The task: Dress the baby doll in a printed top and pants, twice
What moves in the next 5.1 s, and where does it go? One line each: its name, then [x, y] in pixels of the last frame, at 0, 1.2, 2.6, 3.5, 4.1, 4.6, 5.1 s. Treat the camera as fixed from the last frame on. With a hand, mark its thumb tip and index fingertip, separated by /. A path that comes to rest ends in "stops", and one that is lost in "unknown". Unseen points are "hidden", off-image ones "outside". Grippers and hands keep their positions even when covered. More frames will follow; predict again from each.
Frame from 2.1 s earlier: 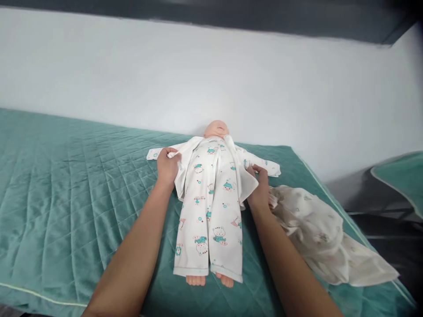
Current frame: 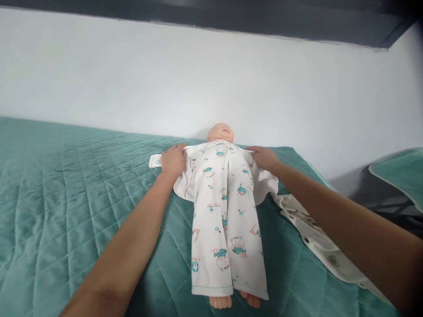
baby doll: [221, 176] [230, 174] [229, 178] [229, 178] [215, 166] [211, 162] [211, 163]
white top with teal print: [188, 174] [189, 177] [193, 180] [266, 180] [275, 189] [275, 181] [272, 185]
left hand: [183, 151]/[186, 145] [179, 152]/[186, 147] [182, 156]/[184, 151] [207, 158]/[212, 154] [250, 165]/[248, 160] [247, 160]/[247, 156] [251, 165]/[250, 161]
right hand: [254, 151]/[247, 149] [201, 151]/[198, 146] [250, 153]/[245, 148] [253, 163]/[249, 154] [261, 165]/[256, 156] [267, 164]/[264, 157] [264, 164]/[261, 161]

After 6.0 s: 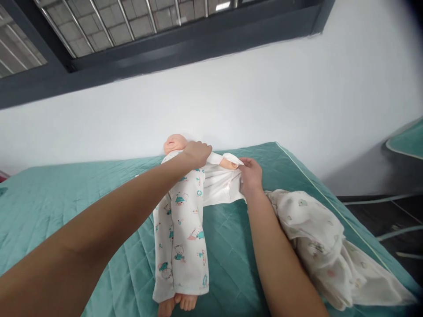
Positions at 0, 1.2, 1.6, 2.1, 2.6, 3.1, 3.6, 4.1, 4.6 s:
white pants with teal print: [181, 225] [181, 225] [181, 225] [178, 225] [177, 229] [177, 234] [180, 237] [181, 238] [182, 241]
left hand: [202, 157]/[206, 153] [180, 159]/[182, 156] [171, 165]/[172, 160] [174, 169]/[171, 163] [172, 171]/[173, 169] [173, 172]/[174, 173] [166, 185]/[166, 187] [161, 203]/[160, 205] [160, 203]/[159, 200]
right hand: [239, 165]/[240, 159] [219, 161]/[218, 156] [188, 174]/[193, 159] [188, 179]/[195, 160] [184, 182]/[188, 160] [179, 184]/[185, 175] [184, 182]/[193, 186] [195, 184]/[197, 184] [200, 200]/[203, 202]

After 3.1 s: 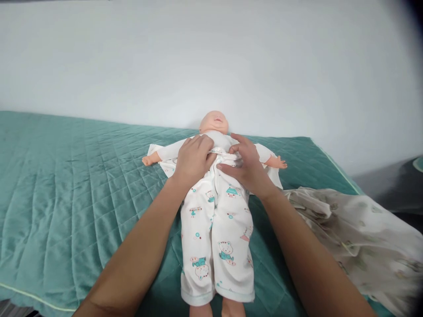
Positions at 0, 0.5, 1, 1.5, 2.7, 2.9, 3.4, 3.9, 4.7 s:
white pants with teal print: [217, 225] [216, 226] [216, 226] [216, 228] [219, 219] [217, 220] [218, 228] [216, 235] [215, 245]
left hand: [210, 150]/[211, 151] [198, 164]/[197, 167] [191, 185]/[189, 187] [189, 184]/[187, 180] [197, 168]/[201, 166] [197, 172]/[198, 172] [196, 203]/[193, 209] [197, 206]/[195, 209] [195, 235]/[191, 233]
right hand: [219, 165]/[228, 157] [221, 164]/[232, 171] [232, 169]/[234, 170] [241, 190]/[244, 192] [235, 193]/[243, 189] [235, 192]/[246, 196] [237, 192]/[245, 195] [239, 226]/[254, 245] [236, 254]/[248, 265]

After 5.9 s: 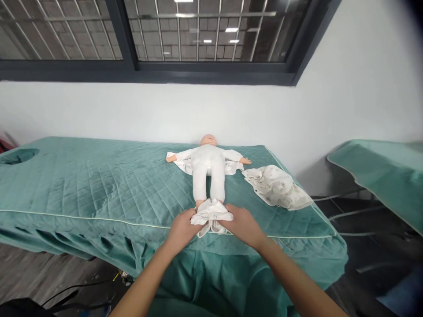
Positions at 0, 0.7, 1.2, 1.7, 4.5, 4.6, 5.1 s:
baby doll: [208, 163] [208, 163] [208, 163] [208, 163] [142, 155] [142, 155] [139, 156]
white top with teal print: [231, 166] [231, 166] [231, 166] [231, 166] [231, 166] [225, 170] [214, 166]
white pants with teal print: [211, 216] [221, 241] [202, 185] [191, 190] [185, 196] [185, 196] [184, 204]
left hand: [204, 220]/[196, 224] [198, 240]/[190, 233] [184, 132]/[174, 143] [144, 106]/[134, 128] [129, 151]/[131, 160] [128, 153]/[123, 157] [189, 187]/[192, 176]
right hand: [218, 216]/[219, 217] [224, 212]/[244, 224] [208, 160]/[215, 162] unknown

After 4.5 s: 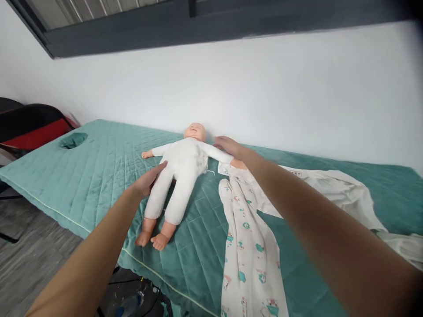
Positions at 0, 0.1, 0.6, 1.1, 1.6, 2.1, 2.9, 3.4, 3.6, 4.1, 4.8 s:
white top with teal print: [291, 188] [295, 191] [280, 184] [356, 268] outside outside outside outside outside outside hidden
white pants with teal print: [250, 251] [250, 251] [247, 272] outside hidden [230, 304] outside outside outside outside hidden
cream patterned baby top: [400, 247] [400, 247] [400, 247] [400, 247] [400, 247] [400, 247] [400, 247] [400, 247] [400, 247] [400, 247] [370, 239]
left hand: [168, 160]/[170, 170] [168, 164]/[161, 165] [264, 251]/[268, 225] [407, 281]/[412, 265] unknown
right hand: [215, 138]/[215, 141] [247, 145]/[244, 153] [312, 187]/[309, 184] unknown

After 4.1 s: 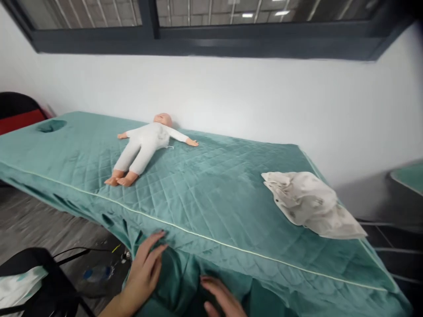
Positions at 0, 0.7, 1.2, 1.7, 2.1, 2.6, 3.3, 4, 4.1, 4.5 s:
cream patterned baby top: [307, 210] [283, 194] [232, 177] [233, 180] [238, 186] [237, 186] [239, 184] stops
cream patterned baby pants: [312, 192] [302, 184] [242, 156] [245, 155] [241, 157] [299, 176] [321, 205] [321, 212] [323, 208] [317, 210]
left hand: [156, 256]/[167, 245] [232, 176]/[236, 174] [226, 162]/[222, 162] unknown
right hand: [207, 305]/[198, 284] [296, 197]/[302, 188] [254, 151]/[246, 160] [252, 160]/[255, 153] [238, 172]/[239, 158] [295, 176]/[307, 170] [312, 200]/[321, 193] [320, 206]/[325, 196] [320, 201]/[326, 194] [311, 195]/[341, 181]

